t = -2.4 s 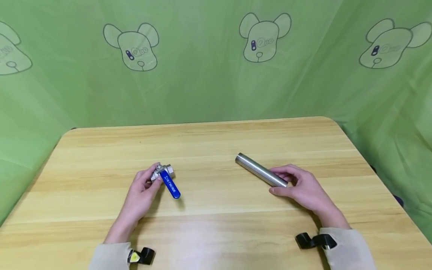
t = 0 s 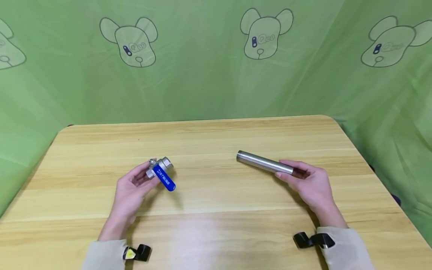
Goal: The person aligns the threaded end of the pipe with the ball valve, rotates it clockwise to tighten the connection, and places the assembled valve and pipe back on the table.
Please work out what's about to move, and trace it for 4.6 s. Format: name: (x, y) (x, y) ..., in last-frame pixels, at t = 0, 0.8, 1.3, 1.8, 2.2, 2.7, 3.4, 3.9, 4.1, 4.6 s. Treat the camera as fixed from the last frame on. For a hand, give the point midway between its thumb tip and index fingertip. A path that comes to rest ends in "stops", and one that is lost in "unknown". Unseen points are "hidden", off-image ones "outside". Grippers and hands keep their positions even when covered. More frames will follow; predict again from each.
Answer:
ball valve with blue handle: (160, 170) (169, 169) (186, 176) stops
threaded steel pipe: (265, 163) (257, 159) (237, 170) (232, 171) stops
left hand: (168, 170) (176, 167) (191, 172) (194, 172) stops
right hand: (288, 168) (286, 161) (269, 169) (261, 170) (257, 166) (256, 167) (259, 167) (258, 165) (257, 167) (256, 170)

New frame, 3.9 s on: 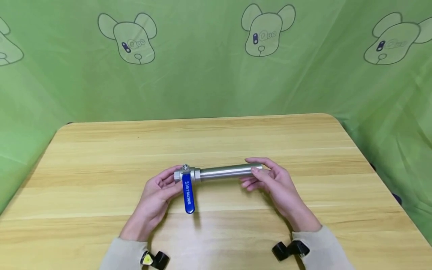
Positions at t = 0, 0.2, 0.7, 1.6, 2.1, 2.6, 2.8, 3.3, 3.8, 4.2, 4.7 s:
right hand: (259, 164) (257, 166) (257, 169) (260, 168) (259, 170) (256, 172) (255, 171) (257, 171) (258, 170) (255, 169) (255, 173)

